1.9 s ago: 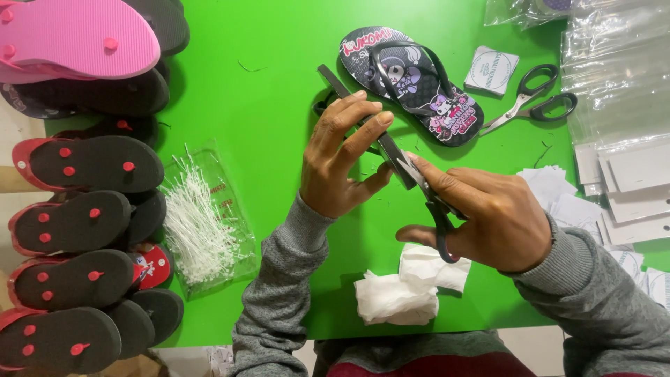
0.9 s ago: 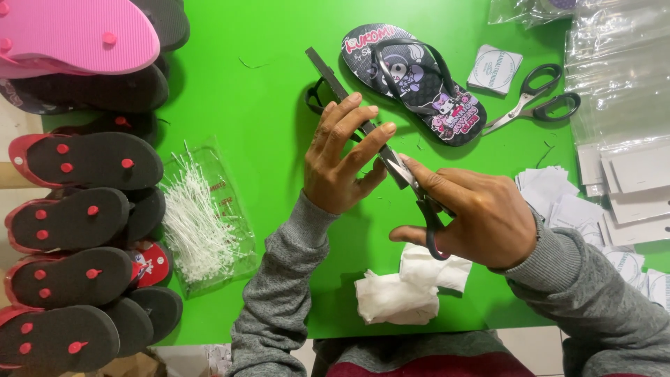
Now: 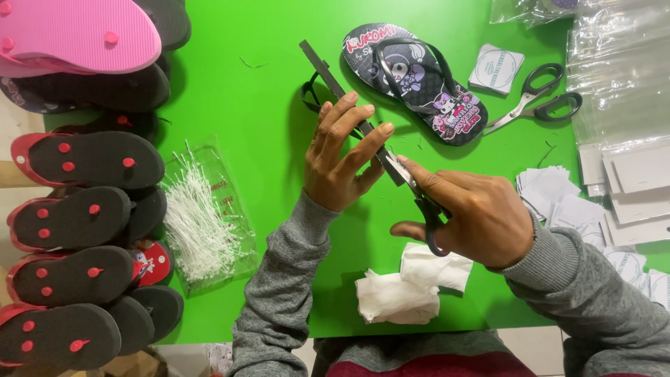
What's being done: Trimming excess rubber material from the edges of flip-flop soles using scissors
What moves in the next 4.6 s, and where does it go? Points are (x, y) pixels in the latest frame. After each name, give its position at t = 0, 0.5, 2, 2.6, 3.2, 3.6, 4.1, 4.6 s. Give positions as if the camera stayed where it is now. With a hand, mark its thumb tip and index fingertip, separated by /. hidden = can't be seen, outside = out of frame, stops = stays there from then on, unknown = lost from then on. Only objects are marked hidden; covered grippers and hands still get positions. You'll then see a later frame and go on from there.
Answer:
black flip-flop with ribbed sole: (352, 112) (357, 116) (310, 92) (306, 89) (308, 88) (303, 83) (302, 85) (308, 88)
scissors with black and red handles: (421, 194) (429, 176) (391, 182) (393, 182) stops
left hand: (388, 154)/(387, 128) (391, 152)/(384, 123) (342, 138)/(317, 108) (346, 139)/(314, 104) (352, 141)/(314, 101) (354, 141)/(311, 100) (361, 147)/(308, 105) (368, 152)/(313, 106)
right hand: (394, 233)/(402, 160) (392, 197)/(412, 135) (377, 196)/(374, 152) (378, 197)/(374, 153) (380, 196)/(376, 152) (383, 193)/(378, 151) (381, 200)/(377, 151) (380, 202)/(376, 149)

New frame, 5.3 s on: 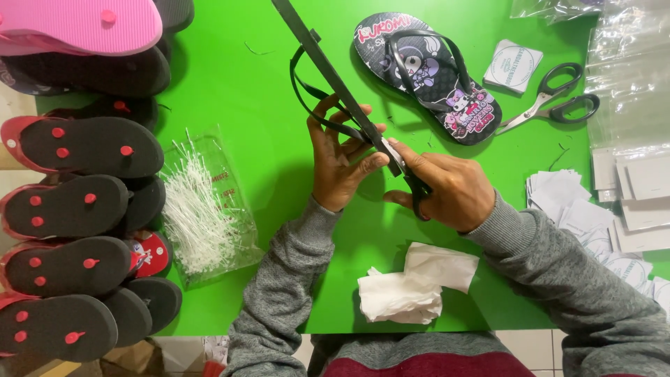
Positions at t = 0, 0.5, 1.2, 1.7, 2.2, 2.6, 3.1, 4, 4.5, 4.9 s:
black flip-flop with ribbed sole: (333, 81) (356, 81) (362, 82) (361, 84) (364, 93) (396, 176) (353, 125) (350, 131) (359, 135) (358, 134)
scissors with black and red handles: (407, 175) (410, 172) (410, 170) (413, 170) (434, 156) (476, 135) (427, 144) (407, 175) stops
left hand: (388, 158)/(334, 100) (401, 166)/(347, 106) (405, 167)/(349, 105) (406, 168)/(349, 106) (352, 156)/(366, 111) (338, 174)/(388, 187) (376, 147)/(350, 116) (365, 146)/(343, 109) (374, 152)/(354, 111) (374, 150)/(354, 112)
right hand: (391, 191)/(390, 143) (392, 188)/(397, 136) (392, 188)/(399, 134) (396, 184)/(399, 136) (400, 179)/(418, 117) (450, 155)/(466, 94) (403, 163)/(409, 121) (393, 206)/(391, 149) stops

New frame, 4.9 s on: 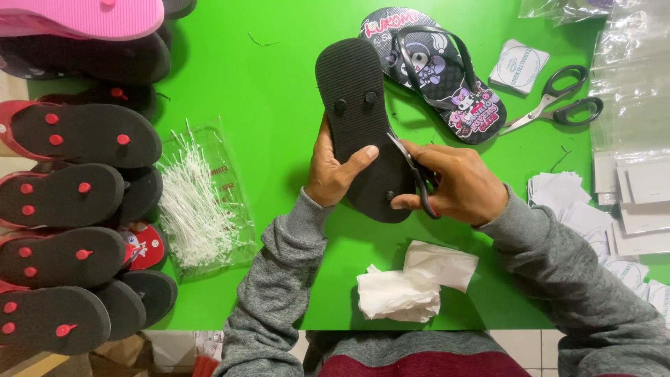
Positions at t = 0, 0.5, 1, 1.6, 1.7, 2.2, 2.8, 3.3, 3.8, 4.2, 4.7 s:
black flip-flop with ribbed sole: (363, 130) (341, 117) (339, 117) (337, 115) (334, 115) (338, 113) (338, 113) (338, 113) (326, 106) (329, 108) (330, 111)
scissors with black and red handles: (415, 171) (435, 141) (434, 140) (437, 141) (431, 145) (413, 155) (406, 162) (408, 140) (396, 154) (392, 157) (394, 160)
left hand: (379, 146)/(360, 106) (353, 126)/(338, 109) (350, 126)/(333, 103) (342, 122)/(326, 103) (337, 121)/(321, 104) (339, 121)/(327, 104) (336, 118)/(324, 95) (333, 119)/(322, 99) (322, 114)/(306, 88) stops
right hand: (396, 201)/(397, 144) (413, 149)/(424, 106) (409, 159)/(419, 115) (414, 190)/(401, 133) (411, 189)/(399, 131) (403, 174)/(404, 139) (405, 181)/(401, 143) (411, 172)/(411, 123) (398, 180)/(397, 136) (396, 183)/(396, 149) (400, 183)/(397, 157)

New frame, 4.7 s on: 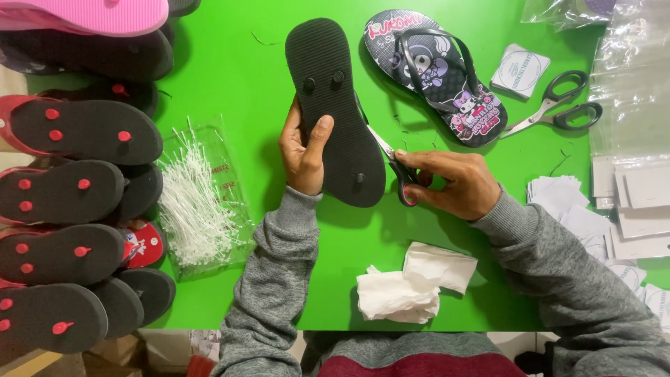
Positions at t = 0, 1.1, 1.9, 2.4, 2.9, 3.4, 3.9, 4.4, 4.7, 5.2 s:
black flip-flop with ribbed sole: (334, 112) (341, 114) (343, 116) (348, 118) (351, 119) (351, 119) (351, 119) (355, 121) stops
left hand: (329, 116)/(315, 85) (335, 118)/(320, 83) (339, 118)/(324, 84) (342, 119)/(328, 85) (346, 121)/(331, 86) (345, 121)/(333, 87) (347, 122)/(335, 87) (352, 124)/(339, 89) stops

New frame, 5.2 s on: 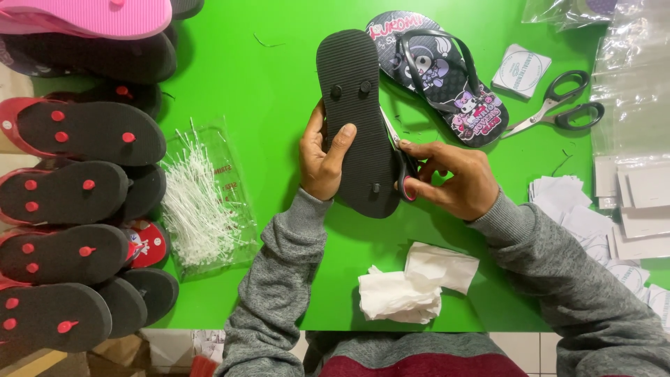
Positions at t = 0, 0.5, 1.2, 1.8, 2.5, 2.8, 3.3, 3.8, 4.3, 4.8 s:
black flip-flop with ribbed sole: (357, 123) (357, 124) (360, 172) (368, 64) (306, 81) (294, 74) (307, 73) (310, 74) (316, 77) (322, 79)
scissors with black and red handles: (401, 154) (405, 150) (437, 132) (442, 134) (399, 167) (392, 177) (396, 178) stops
left hand: (353, 125)/(341, 91) (350, 126)/(334, 87) (345, 157)/(374, 121) (391, 157)/(368, 98) (360, 137)/(343, 93) (339, 131)/(329, 86) (355, 141)/(343, 91) (358, 140)/(339, 86) (362, 143)/(342, 87) (367, 148)/(345, 89)
right hand: (398, 180)/(403, 148) (402, 177)/(409, 137) (438, 141)/(442, 118) (441, 151)/(450, 123) (406, 179)/(401, 155) (397, 191)/(393, 165) (396, 199)/(396, 171) (396, 202)/(395, 172) (393, 204)/(395, 171) (391, 206)/(395, 171)

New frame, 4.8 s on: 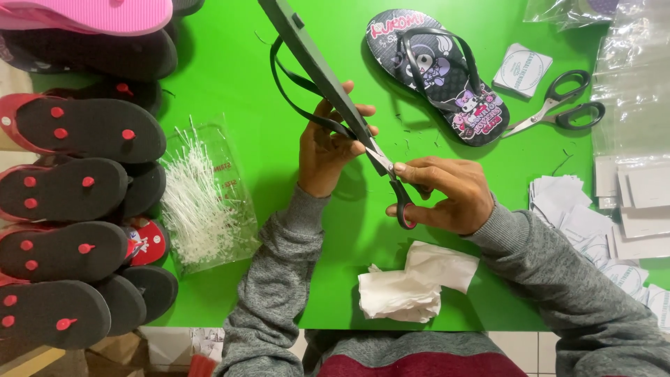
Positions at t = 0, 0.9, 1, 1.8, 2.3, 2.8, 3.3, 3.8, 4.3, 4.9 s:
black flip-flop with ribbed sole: (322, 78) (335, 79) (339, 81) (357, 83) (364, 86) (365, 87) (370, 89) (373, 94) (389, 102) (398, 104)
scissors with black and red handles: (397, 179) (400, 176) (400, 175) (404, 169) (404, 167) (404, 168) (407, 168) (407, 168) (412, 168) (416, 168)
left hand: (367, 147)/(346, 87) (378, 152)/(356, 92) (380, 153)/(358, 93) (390, 162)/(374, 102) (394, 170)/(382, 109) (397, 175)/(387, 112) (402, 180)/(394, 115) (407, 186)/(399, 120) (414, 197)/(407, 129) (416, 196)/(410, 130)
right hand: (391, 205)/(395, 170) (394, 202)/(399, 166) (394, 201)/(400, 166) (397, 195)/(404, 160) (400, 192)/(406, 158) (400, 194)/(407, 159) (399, 196)/(408, 159) (397, 194)/(408, 158) (397, 195)/(414, 154) (400, 199)/(418, 155)

